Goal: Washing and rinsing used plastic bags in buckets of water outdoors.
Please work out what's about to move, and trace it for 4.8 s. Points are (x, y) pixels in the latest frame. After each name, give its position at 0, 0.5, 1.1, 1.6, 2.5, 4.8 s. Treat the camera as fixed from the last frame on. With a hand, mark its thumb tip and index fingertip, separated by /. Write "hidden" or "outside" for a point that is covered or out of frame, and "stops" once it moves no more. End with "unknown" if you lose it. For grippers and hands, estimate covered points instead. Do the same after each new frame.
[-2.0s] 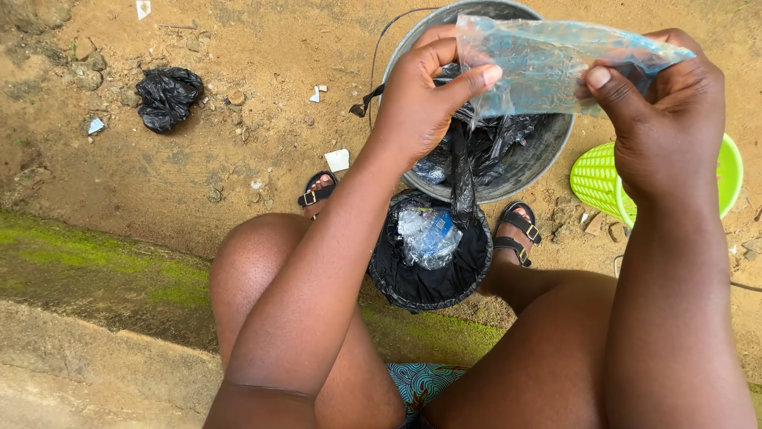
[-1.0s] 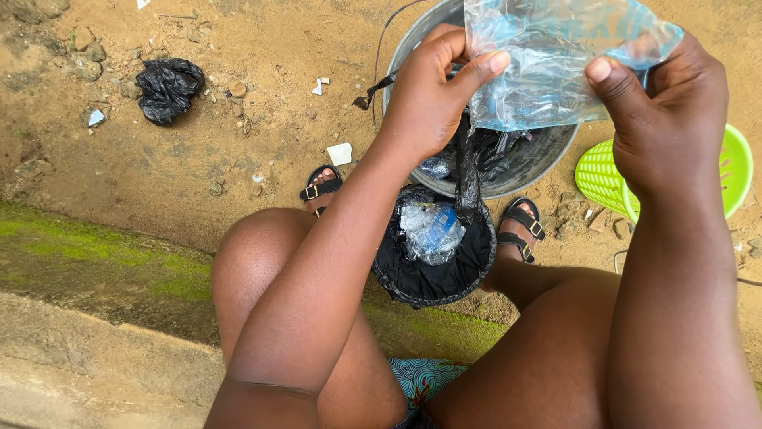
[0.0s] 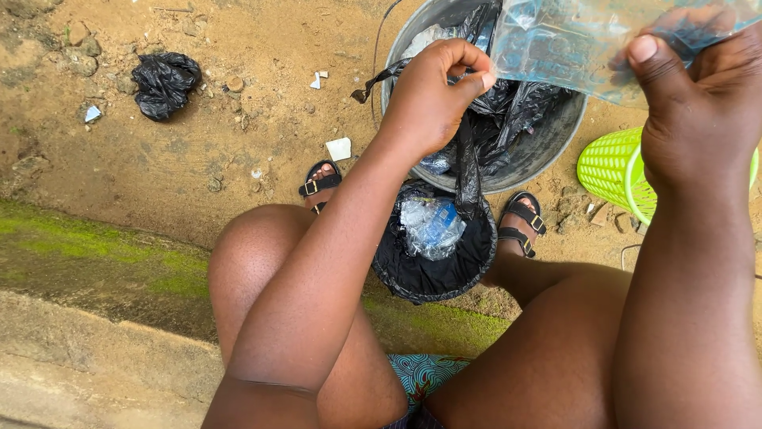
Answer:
blue-printed translucent plastic sachet: (583, 45) (591, 44) (583, 49) (609, 43) (458, 105) (458, 105)
left hand: (491, 77)/(485, 72) (487, 90)/(493, 57) (500, 99)/(491, 98) (482, 73)/(476, 72) outside/(363, 32) unknown
right hand: (636, 50)/(665, 41) (647, 51)/(671, 43) (639, 63)/(668, 44) (683, 43)/(684, 33) (472, 165)/(476, 142) (436, 220)/(436, 203)

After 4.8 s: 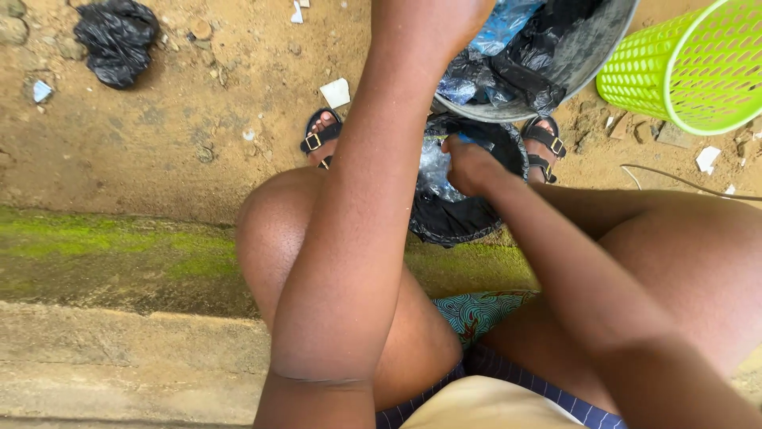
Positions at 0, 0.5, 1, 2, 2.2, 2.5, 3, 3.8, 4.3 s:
clear plastic bag: (438, 169) (550, 16) outside outside outside outside outside outside (566, 13)
right hand: (455, 170)/(450, 153) (612, 8)/(596, 24) (514, 44)/outside outside outside outside outside outside outside

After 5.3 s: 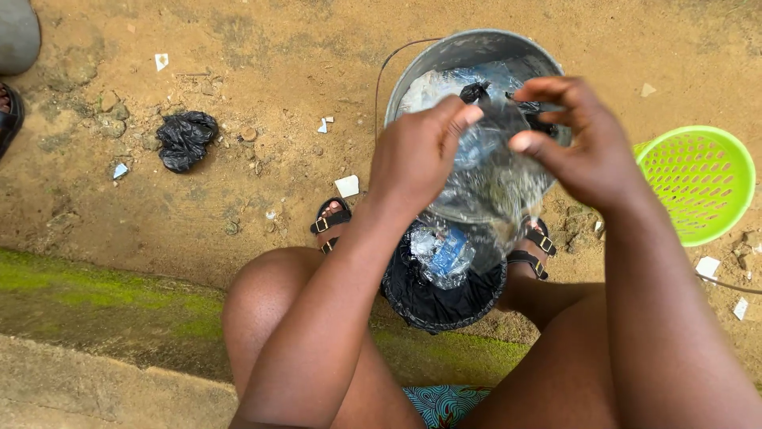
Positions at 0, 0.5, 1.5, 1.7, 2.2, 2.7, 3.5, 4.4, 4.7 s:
clear plastic bag: (494, 185) (498, 213) (489, 227) (485, 227) (488, 180) (481, 162) (479, 115) (483, 139) (472, 166)
left hand: (470, 108)/(460, 118) (489, 131)/(470, 147) (496, 135)/(478, 151) (491, 137)/(474, 152) (458, 104)/(451, 122) (441, 85)/(440, 110) (367, 51)/(393, 75) (392, 84)/(346, 43) (476, 116)/(467, 89)
right hand: (514, 138)/(530, 88) (501, 149)/(498, 150) (486, 173)/(488, 147) (493, 153)/(491, 155) (581, 89)/(580, 78) (533, 131)/(540, 129) (633, 71)/(597, 76) (566, 97)/(556, 105) (523, 131)/(515, 141)

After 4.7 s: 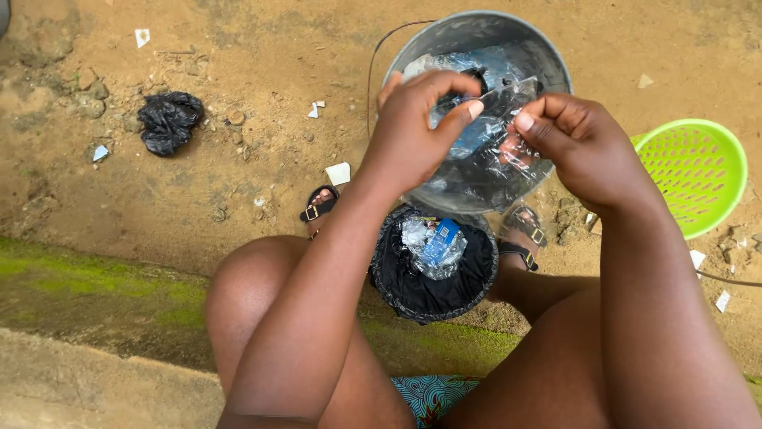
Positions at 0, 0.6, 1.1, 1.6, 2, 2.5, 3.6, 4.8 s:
clear plastic bag: (470, 155) (461, 199) (460, 212) (451, 207) (444, 205) (462, 209) (471, 202) (445, 221)
left hand: (476, 103)/(468, 74) (483, 129)/(478, 126) (491, 127)/(483, 123) (492, 127)/(488, 125) (494, 130)/(490, 128) (504, 128)/(503, 126) (497, 111)/(499, 109) (506, 152)/(495, 151)
right hand: (524, 120)/(515, 130) (518, 117)/(515, 115) (522, 111)/(517, 108) (509, 126)/(507, 118) (505, 133)/(502, 126) (512, 122)/(508, 126) (567, 77)/(549, 91) (505, 137)/(524, 147)

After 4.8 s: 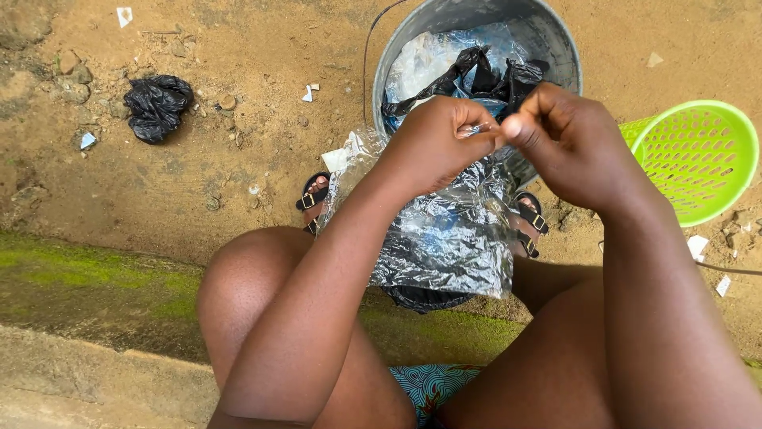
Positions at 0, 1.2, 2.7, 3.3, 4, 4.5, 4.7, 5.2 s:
clear plastic bag: (443, 214) (516, 236) (476, 126) (483, 93) (468, 74) (460, 76) (445, 87) (455, 68)
left hand: (507, 141)/(495, 140) (507, 112)/(512, 142) (446, 53)/(454, 42) (392, 17)/(413, 15) (335, 11)/(362, 6) (320, 12)/(348, 5) (288, 14)/(317, 7) (322, 27)/(335, 13)
right hand: (505, 126)/(526, 137) (586, 77)/(584, 116) (596, 52)/(590, 49) (606, 45)/(600, 47) (568, 71)/(575, 66) (578, 60)/(589, 59) (610, 56)/(632, 29) (545, 75)/(552, 65)

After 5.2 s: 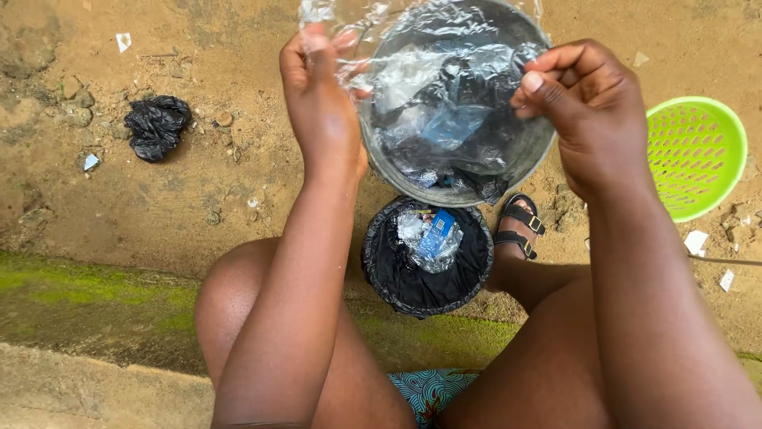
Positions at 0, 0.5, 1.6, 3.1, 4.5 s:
clear plastic bag: (441, 77) (453, 143) (455, 160) (442, 202) (452, 211)
left hand: (312, 44)/(324, 31) (464, 108)/(483, 58) (444, 108)/(455, 90) (472, 119)/(471, 119) (473, 127)/(488, 118)
right hand: (527, 81)/(534, 71) (490, 132)/(488, 127) (515, 106)/(518, 96) (494, 120)/(496, 95) (495, 121)/(497, 142)

